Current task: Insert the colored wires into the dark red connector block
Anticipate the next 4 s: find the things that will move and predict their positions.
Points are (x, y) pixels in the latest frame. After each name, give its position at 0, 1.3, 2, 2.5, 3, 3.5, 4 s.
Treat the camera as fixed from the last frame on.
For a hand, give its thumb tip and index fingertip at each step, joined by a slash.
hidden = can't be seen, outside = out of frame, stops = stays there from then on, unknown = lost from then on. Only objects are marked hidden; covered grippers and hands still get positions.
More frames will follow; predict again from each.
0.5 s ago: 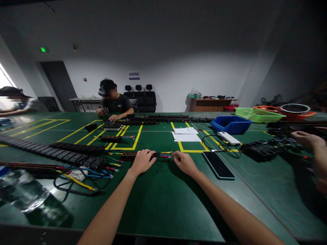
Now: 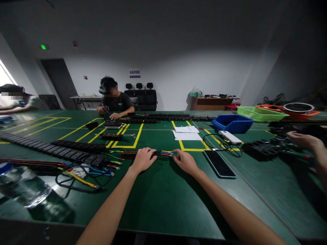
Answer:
right hand: (175, 157)/(173, 153) (173, 156)/(172, 148) (172, 156)/(173, 151) (172, 155)/(173, 153) (172, 155)/(173, 152) (172, 154)/(173, 156) (171, 152)/(176, 159)

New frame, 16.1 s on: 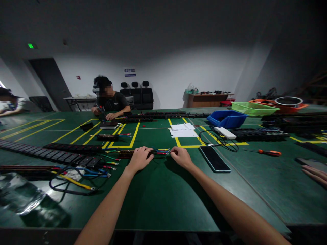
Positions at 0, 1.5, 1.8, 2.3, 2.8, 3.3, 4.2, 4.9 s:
right hand: (172, 153)/(171, 155) (170, 150)/(169, 153) (169, 151)/(170, 153) (170, 152)/(168, 149) (170, 151)/(167, 148) (170, 151)/(167, 149) (170, 151)/(168, 151) (172, 149)/(171, 148)

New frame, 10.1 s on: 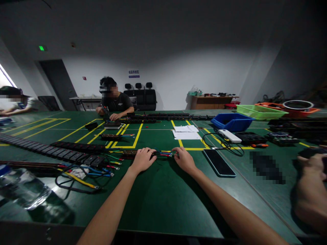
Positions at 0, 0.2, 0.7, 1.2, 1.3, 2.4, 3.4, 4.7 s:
right hand: (176, 155)/(172, 151) (175, 154)/(172, 150) (176, 154)/(169, 148) (174, 154)/(172, 152) (173, 154)/(172, 153) (178, 156)/(171, 155) (175, 157)/(169, 154) (177, 147)/(176, 149)

